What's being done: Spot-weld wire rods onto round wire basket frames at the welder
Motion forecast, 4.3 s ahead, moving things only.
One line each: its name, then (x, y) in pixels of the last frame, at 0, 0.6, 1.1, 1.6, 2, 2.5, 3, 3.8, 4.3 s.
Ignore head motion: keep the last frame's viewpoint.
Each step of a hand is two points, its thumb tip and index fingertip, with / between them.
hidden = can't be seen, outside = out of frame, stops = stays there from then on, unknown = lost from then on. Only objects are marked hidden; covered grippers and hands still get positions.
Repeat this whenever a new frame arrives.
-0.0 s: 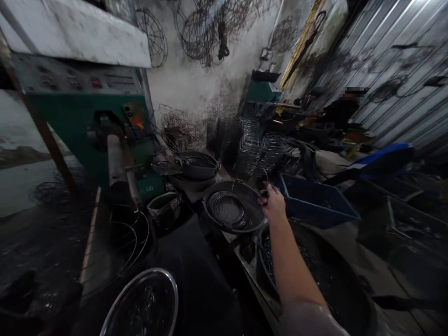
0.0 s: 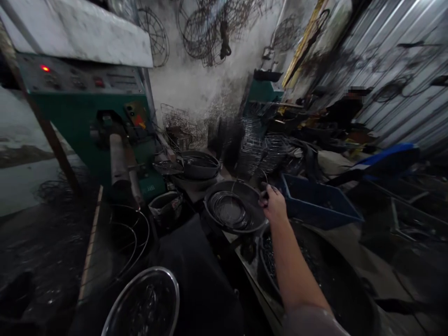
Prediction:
round wire basket frame: hidden (99, 282) (129, 247) (134, 244) (124, 249) (117, 258) (118, 260) (115, 263) (124, 239)
thin curved wire rod: (265, 184) (174, 209) (159, 235) (160, 232) (137, 238) (116, 249) (118, 252) (124, 260) (131, 237)
right hand: (268, 185)/(267, 189) (184, 223)/(182, 220) (183, 241)/(174, 243) (172, 234)/(167, 234) (145, 238)/(146, 240) (131, 251)/(133, 255) (133, 249)/(132, 252) (132, 255)/(130, 259) (129, 230)/(132, 231)

